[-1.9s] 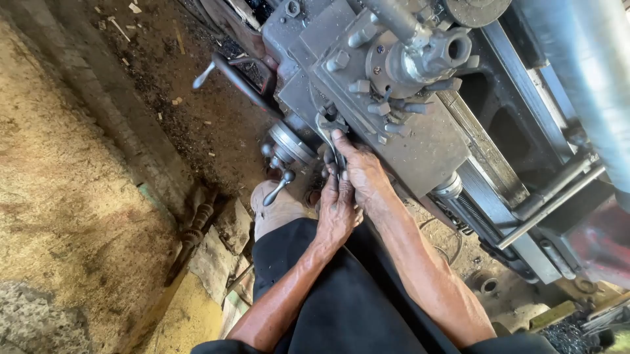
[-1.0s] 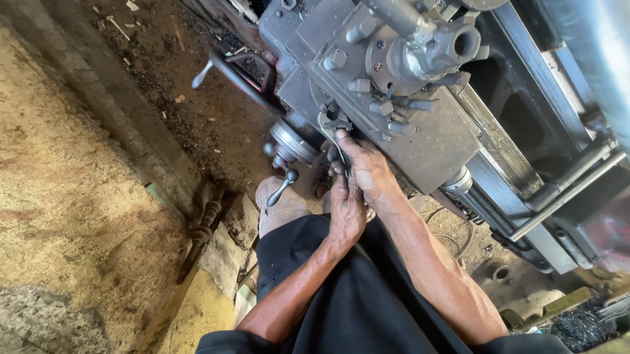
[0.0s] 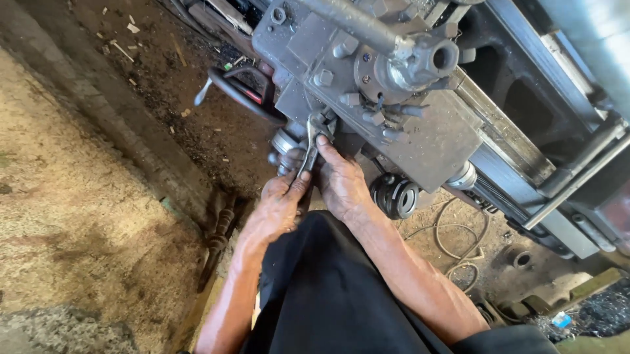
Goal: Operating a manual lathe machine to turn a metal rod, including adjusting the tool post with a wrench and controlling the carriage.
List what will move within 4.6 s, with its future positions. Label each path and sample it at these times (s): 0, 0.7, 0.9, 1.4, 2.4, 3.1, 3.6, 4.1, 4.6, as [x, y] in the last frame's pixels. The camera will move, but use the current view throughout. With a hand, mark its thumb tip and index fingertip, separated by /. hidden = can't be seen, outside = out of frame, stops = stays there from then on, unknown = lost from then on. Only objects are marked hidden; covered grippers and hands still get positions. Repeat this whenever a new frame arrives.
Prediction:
steel adjustable wrench: [311, 152] [306, 157] [306, 158] [301, 153] [327, 204] [407, 182] stops
cross-slide ball crank with dial: [281, 155] [281, 155] [281, 155] [281, 155] [281, 155] [288, 162] [280, 170] [283, 160] [281, 166]
compound slide feed dial: [463, 176] [463, 176] [463, 176] [463, 176] [463, 176] [470, 175] [473, 173] [468, 171] [490, 154]
left hand: [306, 168]/[307, 191] [308, 180]/[290, 176] [308, 179]/[291, 172] [305, 176]/[284, 167] [312, 240]/[304, 221] [266, 172]/[257, 183] [283, 190]/[278, 190] [278, 183]/[270, 183] [303, 185]/[288, 184]
right hand: [314, 138]/[299, 143] [310, 133]/[307, 137] [310, 133]/[309, 136] [299, 143]/[302, 150] [330, 225]/[329, 228] [475, 190]/[446, 172] [532, 157]/[480, 156] [495, 146]/[466, 178] [477, 161]/[485, 131]

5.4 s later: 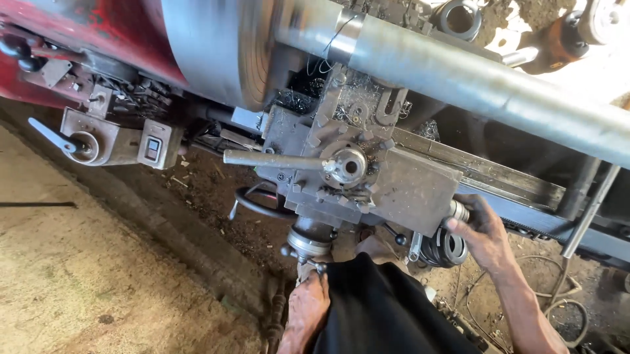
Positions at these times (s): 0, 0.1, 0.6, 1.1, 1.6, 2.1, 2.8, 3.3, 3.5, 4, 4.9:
compound slide feed dial: [458, 213] [456, 215] [456, 215] [455, 214] [457, 214] [457, 212] [461, 212] [454, 211] [453, 211] [453, 211] [472, 208]
left hand: [326, 276]/[318, 284] [325, 275]/[317, 282] [326, 272]/[317, 278] [318, 263]/[311, 276] [311, 264]/[304, 273] [303, 261]/[298, 270] [308, 257]/[293, 266] [292, 258]/[278, 252] [297, 259]/[284, 250] [300, 263]/[275, 256] [454, 252]/[445, 232]
right hand: [449, 223]/[454, 202] [441, 231]/[458, 202] [442, 230]/[461, 202] [439, 230]/[459, 198] [440, 228]/[459, 198] [445, 239]/[461, 195] [445, 239]/[474, 239] [436, 238]/[463, 203] [449, 233]/[460, 191] [453, 237]/[473, 225] [468, 218]/[469, 208]

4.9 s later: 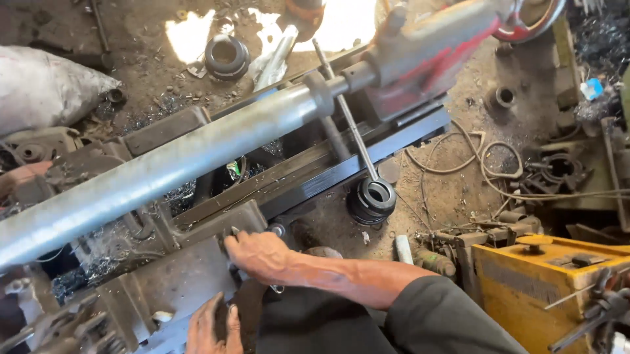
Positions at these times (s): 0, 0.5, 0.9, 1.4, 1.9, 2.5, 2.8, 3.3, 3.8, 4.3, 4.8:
left hand: [233, 306]/[222, 294] [240, 292]/[227, 281] [201, 346]/[192, 335] outside outside outside outside outside outside outside outside
right hand: [244, 257]/[239, 249] [250, 270]/[252, 262] [239, 271]/[247, 260] [252, 259]/[252, 255] [246, 275]/[252, 247] [238, 262]/[245, 263] [261, 274]/[236, 257] [248, 273]/[231, 238] [244, 280]/[239, 221] [242, 272]/[243, 268] [242, 254]/[247, 259]

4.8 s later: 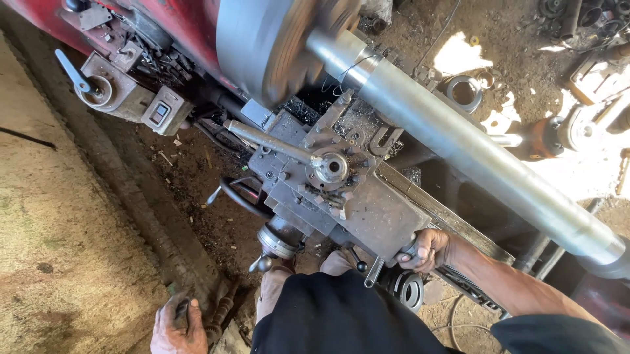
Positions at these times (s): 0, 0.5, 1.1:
left hand: [195, 300]/[183, 293] [200, 273]/[192, 265] [173, 257]/[166, 250]
right hand: [423, 256]/[411, 258] [394, 267]/[421, 226] [383, 259]/[414, 225]

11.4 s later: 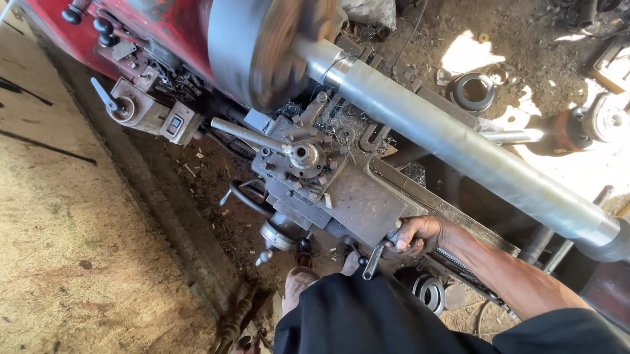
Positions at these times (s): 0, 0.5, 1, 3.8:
right hand: [403, 248]/[394, 247] [394, 238]/[409, 225] [404, 243]/[413, 208] [392, 244]/[402, 233]

